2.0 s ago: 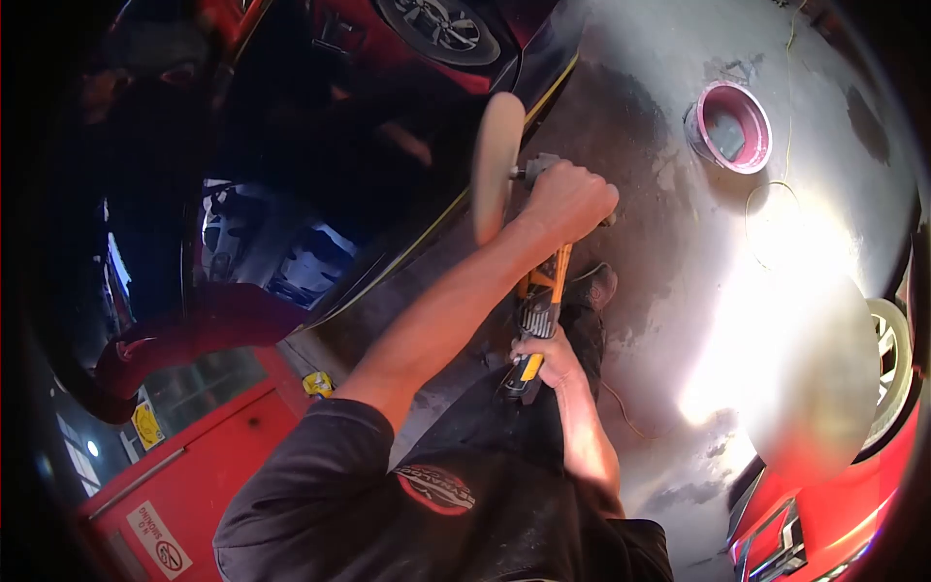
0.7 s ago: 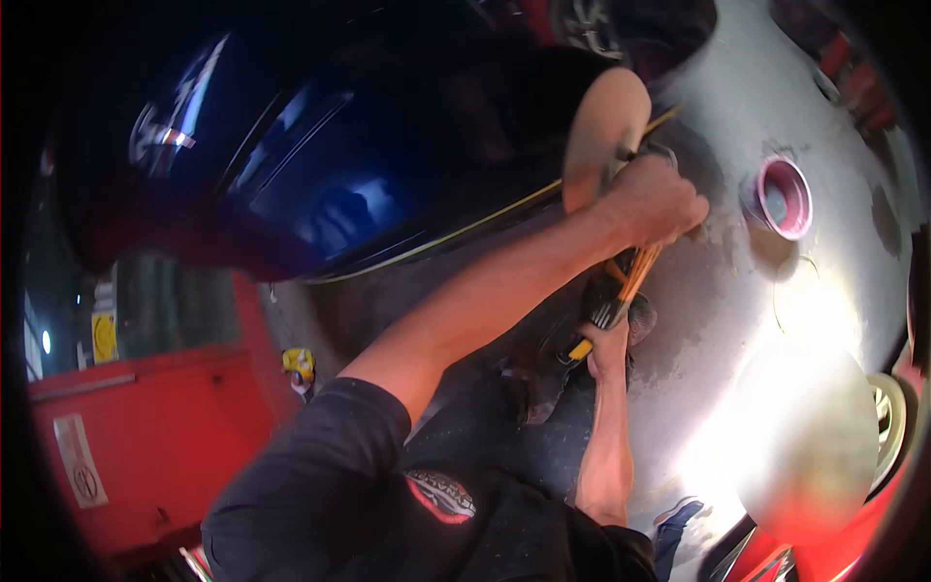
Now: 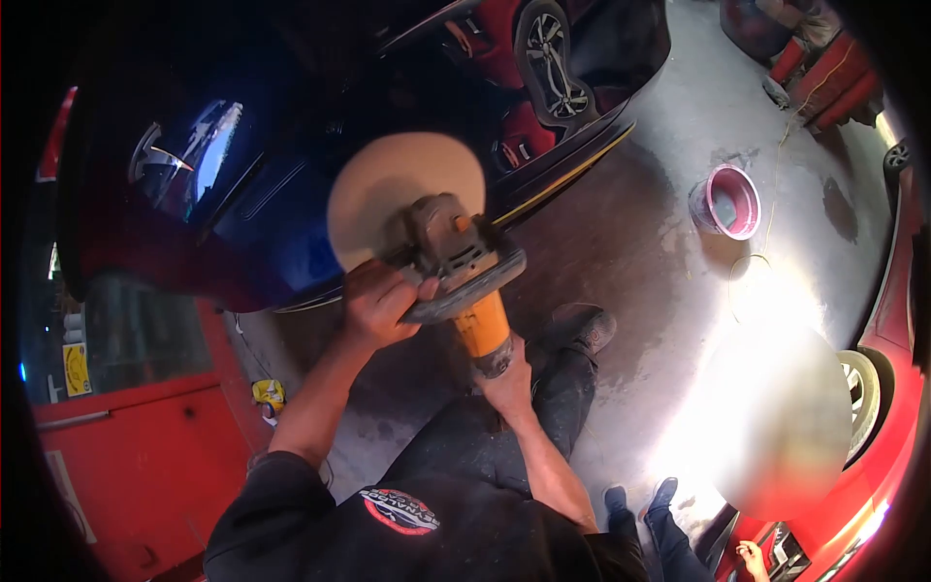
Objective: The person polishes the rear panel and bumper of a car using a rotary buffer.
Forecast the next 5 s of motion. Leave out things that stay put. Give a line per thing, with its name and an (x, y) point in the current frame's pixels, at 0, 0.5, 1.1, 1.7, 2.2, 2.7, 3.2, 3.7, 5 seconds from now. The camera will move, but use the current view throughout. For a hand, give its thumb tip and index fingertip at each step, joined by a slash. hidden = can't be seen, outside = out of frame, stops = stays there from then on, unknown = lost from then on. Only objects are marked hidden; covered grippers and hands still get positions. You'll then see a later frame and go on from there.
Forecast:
yellow rotary buffer with foam pad: (448, 259) (611, 129) (408, 273) (484, 255) (640, 162) (572, 193) (410, 285) (370, 302) (566, 209)
left hand: (433, 281)/(404, 303) (648, 115)/(649, 100) (390, 310)/(379, 309) (478, 266)/(488, 256) (672, 138)/(677, 133) (603, 184)/(608, 172) (388, 298)/(383, 292) (338, 335)/(313, 341) (591, 215)/(591, 206)
right hand: (473, 363)/(506, 326) (570, 272)/(605, 238) (444, 387)/(476, 351) (473, 389)/(506, 356) (599, 303)/(624, 273) (519, 346)/(552, 314) (391, 405)/(427, 381) (377, 415)/(412, 389) (530, 361)/(562, 327)

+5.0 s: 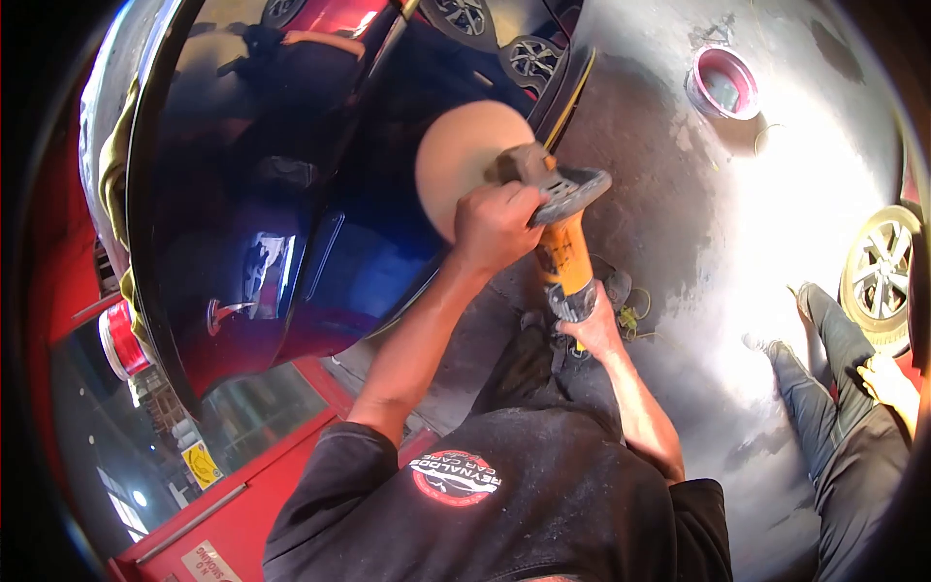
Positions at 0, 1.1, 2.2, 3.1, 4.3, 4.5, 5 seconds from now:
yellow rotary buffer with foam pad: (532, 196) (372, 380) (387, 343) (348, 387) (369, 384) (375, 386) (365, 399)
left hand: (541, 209)/(533, 207) (362, 408)/(357, 410) (375, 381)/(363, 385) (338, 416)/(334, 418) (365, 403)/(364, 402) (373, 397)/(371, 393) (364, 421)/(364, 422)
right hand: (559, 322)/(579, 284) (426, 428)/(437, 401) (433, 400)/(449, 376) (377, 428)/(392, 411) (383, 417)/(401, 400) (383, 413)/(400, 400) (369, 435)/(382, 418)

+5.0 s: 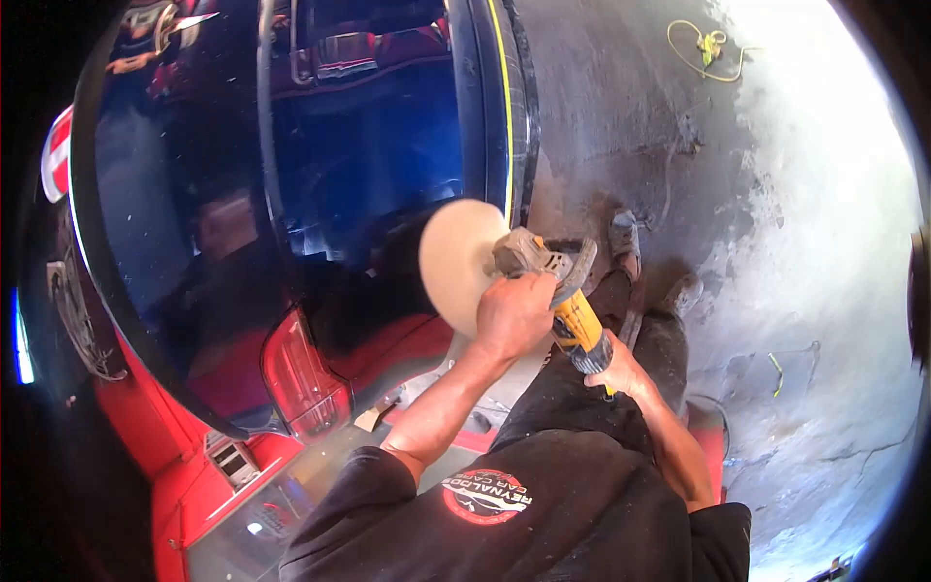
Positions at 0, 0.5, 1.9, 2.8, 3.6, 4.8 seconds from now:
yellow rotary buffer with foam pad: (529, 279) (529, 165) (490, 327) (424, 361) (433, 380) (435, 352)
left hand: (544, 296)/(543, 292) (557, 129)/(553, 127) (494, 355)/(493, 343) (429, 431)/(418, 422) (438, 434)/(423, 448) (430, 417)/(417, 429)
right hand: (586, 380)/(590, 336) (569, 286)/(566, 249) (535, 414)/(544, 375) (525, 398)/(524, 357) (526, 418)/(529, 378) (529, 402)/(536, 360)

